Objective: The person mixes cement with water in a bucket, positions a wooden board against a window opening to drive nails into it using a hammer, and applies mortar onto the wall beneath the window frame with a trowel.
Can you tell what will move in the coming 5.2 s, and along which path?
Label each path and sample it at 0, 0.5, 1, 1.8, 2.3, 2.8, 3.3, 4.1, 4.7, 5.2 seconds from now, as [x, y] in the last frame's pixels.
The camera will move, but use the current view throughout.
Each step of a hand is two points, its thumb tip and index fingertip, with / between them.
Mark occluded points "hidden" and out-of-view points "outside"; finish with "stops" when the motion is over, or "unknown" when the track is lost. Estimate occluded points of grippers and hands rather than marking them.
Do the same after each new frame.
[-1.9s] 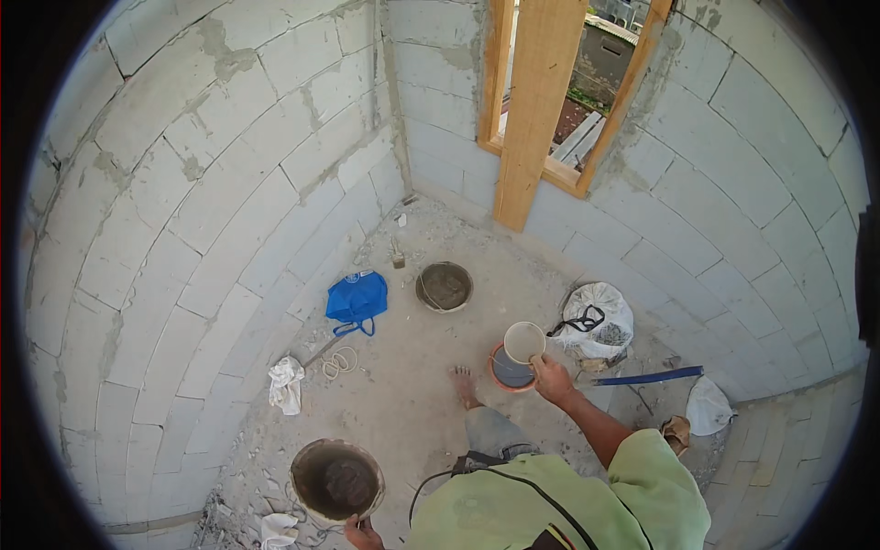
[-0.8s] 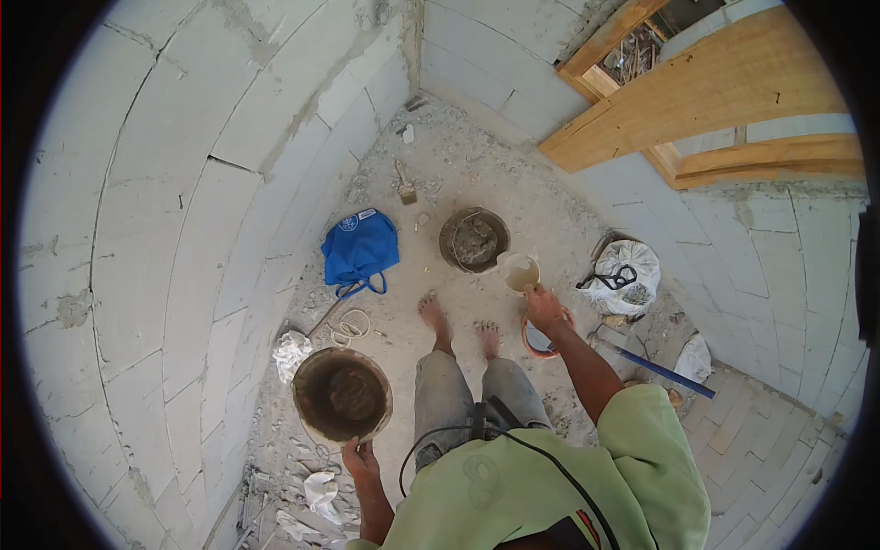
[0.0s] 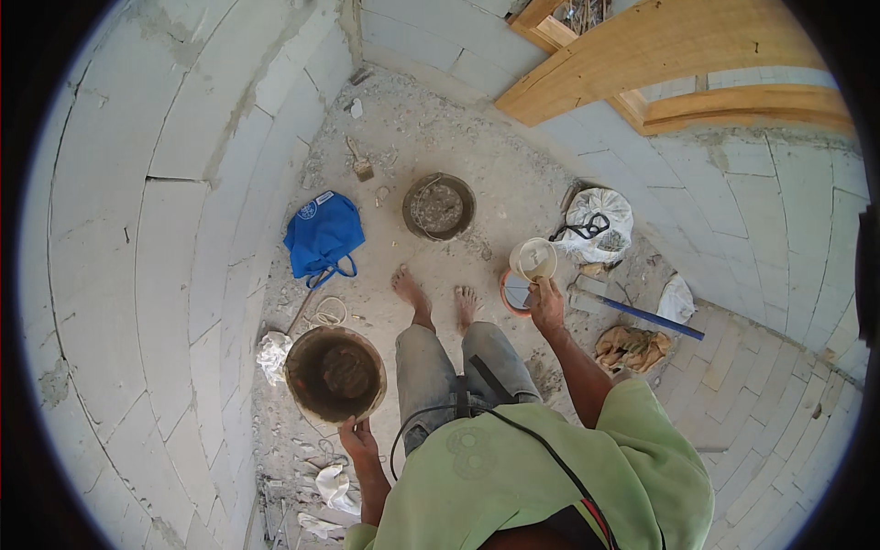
cement-stained reddish bucket: [335, 374] [348, 364] [356, 357] [362, 340] [368, 343] stops
white plastic cup: [533, 260] [549, 290] [540, 299] [502, 263] [476, 270] [465, 263] [447, 272] [381, 275] [404, 313] [393, 362]
left hand: [352, 420]/[341, 408] [361, 411]/[350, 398] [370, 397]/[363, 382] [374, 374]/[373, 367] [386, 375]/[378, 368] [389, 385]/[393, 388] [435, 380]/[427, 374] [438, 378]/[429, 369] [448, 372]/[437, 365] [452, 370]/[442, 364]
right hand: [535, 286]/[536, 280] [548, 316]/[550, 309] [539, 323]/[541, 317] [504, 287]/[504, 279] [482, 288]/[478, 283] [470, 282]/[466, 276] [454, 288]/[448, 281] [398, 288]/[393, 280] [424, 319]/[416, 313] [403, 365]/[405, 361]

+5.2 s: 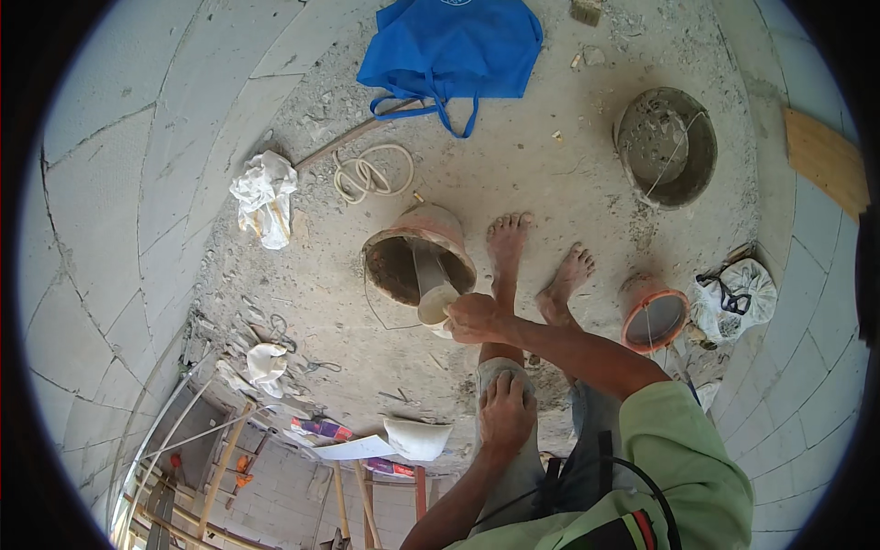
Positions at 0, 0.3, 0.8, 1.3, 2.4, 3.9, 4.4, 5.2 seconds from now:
white plastic cup: [439, 309] [432, 340] [419, 306] [614, 342] [609, 395] [609, 395] [609, 395] hidden
orange water bucket: [653, 315] [653, 315] [653, 315] [653, 315] [647, 314] [610, 384] stops
left hand: [529, 396]/[519, 377] [526, 395]/[518, 378] [517, 391]/[510, 372] [498, 375]/[494, 351] [523, 377]/[516, 357] [570, 384]/[561, 361] [580, 380]/[574, 358] [583, 400]/[572, 373]
right hand: [453, 326]/[458, 320] [433, 329]/[445, 331] [458, 302]/[462, 314] [650, 384]/[640, 379] [631, 347]/[629, 342] [604, 409]/[603, 408] [636, 395]/[636, 394] [719, 347]/[714, 339]

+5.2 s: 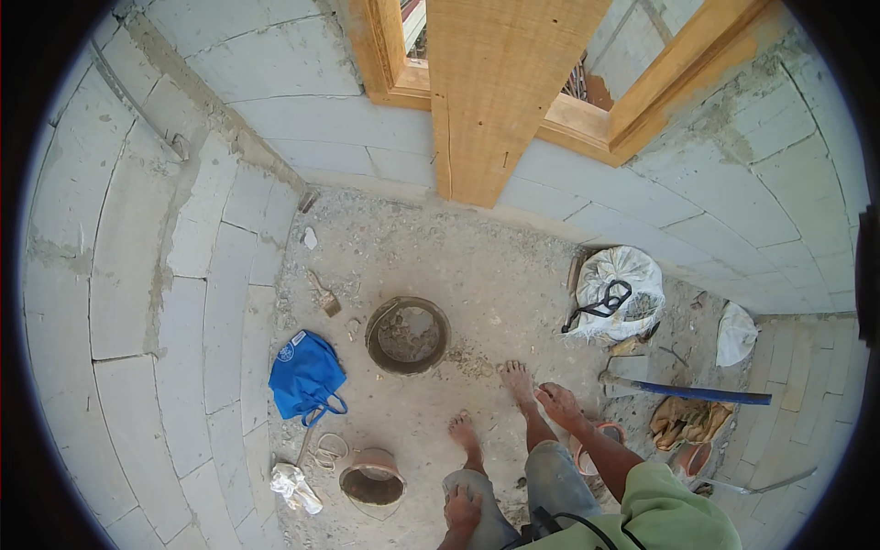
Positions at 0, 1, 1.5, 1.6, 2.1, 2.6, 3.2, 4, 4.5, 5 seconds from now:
left hand: [481, 495]/[465, 485] [507, 481]/[493, 479] outside/[526, 549] outside [619, 502]/[617, 497] outside outside outside outside outside

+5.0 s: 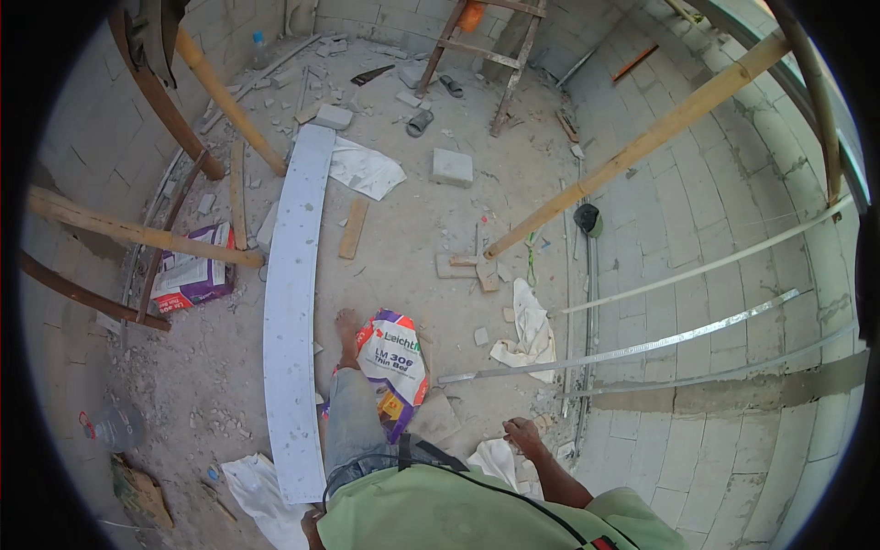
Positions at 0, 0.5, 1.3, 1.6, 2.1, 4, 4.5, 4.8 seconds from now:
left hand: [322, 515]/[314, 510] [252, 395]/[249, 391] [355, 242]/[349, 240] [365, 156]/[360, 158] [370, 88]/[365, 89] [438, 98]/[433, 101] [450, 100]/[444, 109] [433, 95]/[427, 109]
right hand: [501, 428]/[503, 426] [465, 339]/[470, 349] [523, 157]/[521, 167] [514, 154]/[515, 151] [551, 21]/[555, 25] unknown

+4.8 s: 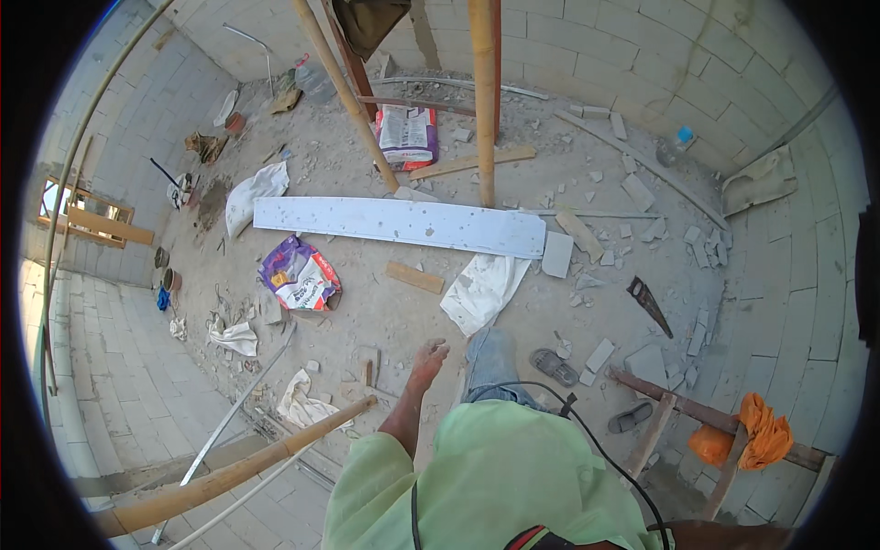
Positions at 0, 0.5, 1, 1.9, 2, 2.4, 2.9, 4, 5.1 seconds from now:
claw hammer with wooden handle: hidden [547, 255] [461, 267] [293, 291] [281, 291] [259, 226] [274, 190] [174, 231] [140, 246]
left hand: [447, 348]/[443, 342] [424, 258]/[449, 261] [430, 258]/[453, 259] [277, 282]/[280, 280] [264, 282]/[268, 281] [260, 347]/[266, 353] [259, 325]/[267, 334] [164, 238]/[172, 238] [134, 257]/[137, 257]

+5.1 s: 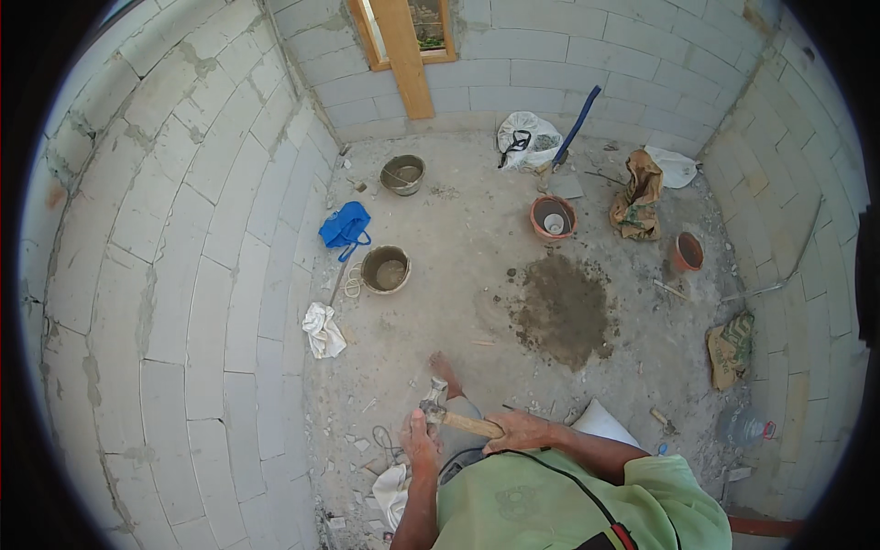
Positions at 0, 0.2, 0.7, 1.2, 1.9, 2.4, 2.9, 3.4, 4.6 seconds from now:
claw hammer with wooden handle: [465, 423] [450, 349] [442, 175] [441, 88] [409, 20] [418, 50] [415, 75] [408, 88] [409, 88]
left hand: [414, 411]/[423, 420] [402, 326]/[414, 333] [371, 203]/[377, 203] [344, 283]/[345, 289] [305, 151]/[307, 156] [327, 99]/[327, 109] [307, 153]/[303, 168] [316, 173]/[312, 186] [334, 174]/[332, 185]
right hand: [487, 447]/[492, 427] [462, 383]/[460, 379] [430, 192]/[448, 196] [429, 97]/[444, 99] [393, 28]/[402, 30] [404, 56]/[408, 60] [404, 76]/[406, 80] [397, 87]/[399, 91] [395, 92]/[397, 96]

